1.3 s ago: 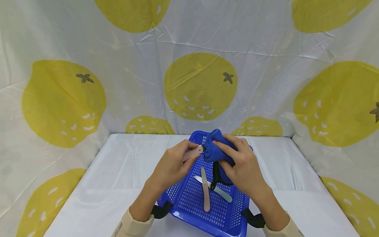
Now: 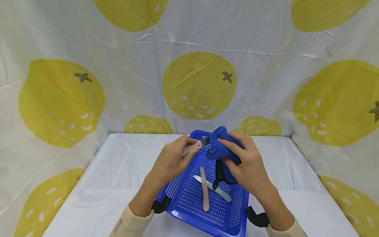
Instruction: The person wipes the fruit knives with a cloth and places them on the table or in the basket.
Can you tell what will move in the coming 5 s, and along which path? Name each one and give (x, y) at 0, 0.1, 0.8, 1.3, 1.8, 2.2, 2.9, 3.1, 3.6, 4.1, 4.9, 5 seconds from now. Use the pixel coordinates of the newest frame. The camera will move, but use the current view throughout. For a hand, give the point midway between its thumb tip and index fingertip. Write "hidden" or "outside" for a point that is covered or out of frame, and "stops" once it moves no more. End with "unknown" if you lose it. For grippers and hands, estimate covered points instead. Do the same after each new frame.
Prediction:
blue cloth with black trim: (223, 151) (220, 152) (222, 152) (235, 146) (221, 152) (218, 155) (229, 150) (232, 148) (239, 148) (225, 152) stops
right hand: (218, 150) (215, 151) (217, 151) (230, 143) (217, 151) (212, 154) (224, 147) (229, 145) (236, 145) (221, 151) (216, 150) (218, 149)

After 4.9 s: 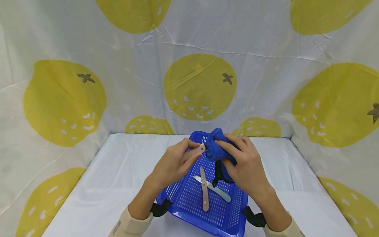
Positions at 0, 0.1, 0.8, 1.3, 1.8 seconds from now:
pink-handled fruit knife: (201, 149) (201, 149) (196, 148) (196, 183) (196, 183)
blue cloth with black trim: (220, 151) (222, 150) (240, 148) (241, 151) (260, 157)
left hand: (196, 153) (195, 153) (188, 152) (188, 154) (177, 154)
right hand: (216, 150) (218, 149) (236, 144) (237, 147) (256, 151)

